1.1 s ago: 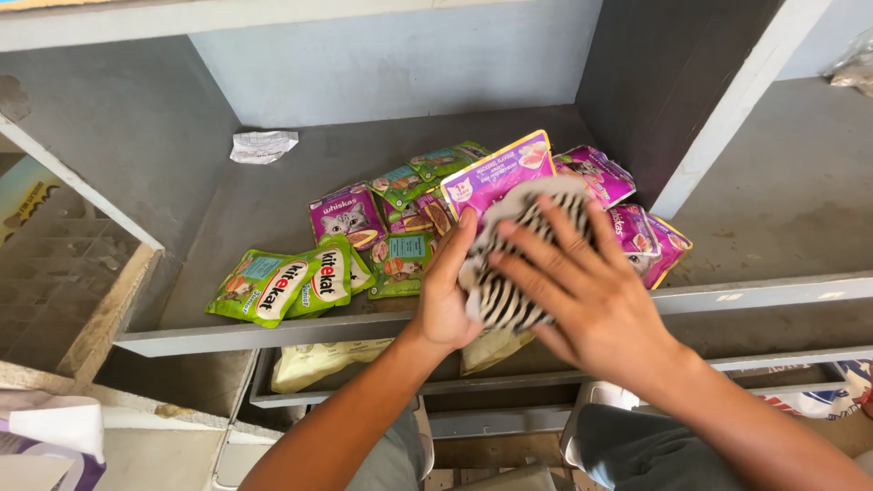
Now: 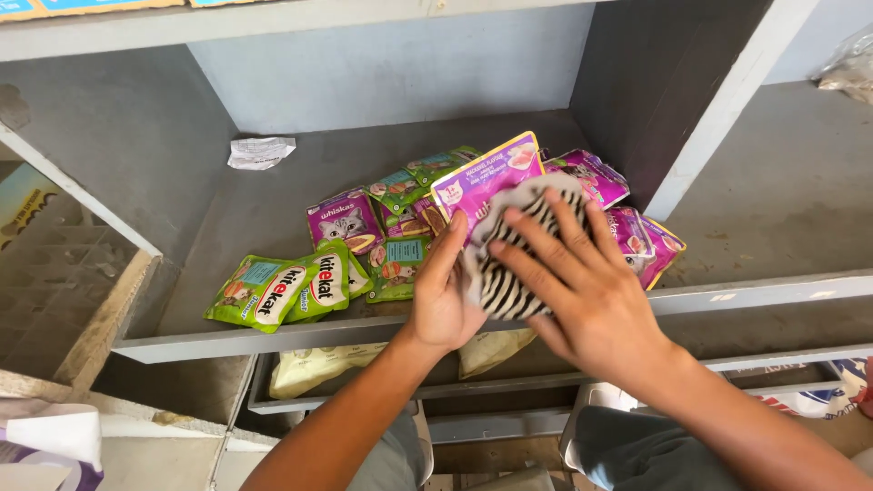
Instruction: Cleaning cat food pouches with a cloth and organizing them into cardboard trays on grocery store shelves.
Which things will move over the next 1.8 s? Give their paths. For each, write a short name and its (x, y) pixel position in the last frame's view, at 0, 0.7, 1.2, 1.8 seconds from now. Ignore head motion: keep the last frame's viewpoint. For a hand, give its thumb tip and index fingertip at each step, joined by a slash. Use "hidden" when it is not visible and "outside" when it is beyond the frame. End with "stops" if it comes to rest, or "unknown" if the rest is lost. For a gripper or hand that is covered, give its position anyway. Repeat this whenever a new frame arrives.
purple Whiskas cat food pouch: (499, 205) (486, 199) (459, 200) (448, 197)
black and white striped cloth: (527, 248) (526, 255) (506, 269) (503, 279)
left hand: (455, 220)/(501, 202) (423, 202)/(485, 179) (399, 193)/(483, 175) (380, 193)/(460, 149)
right hand: (527, 322)/(493, 254) (520, 332)/(493, 261) (523, 334)/(482, 270) (523, 340)/(481, 273)

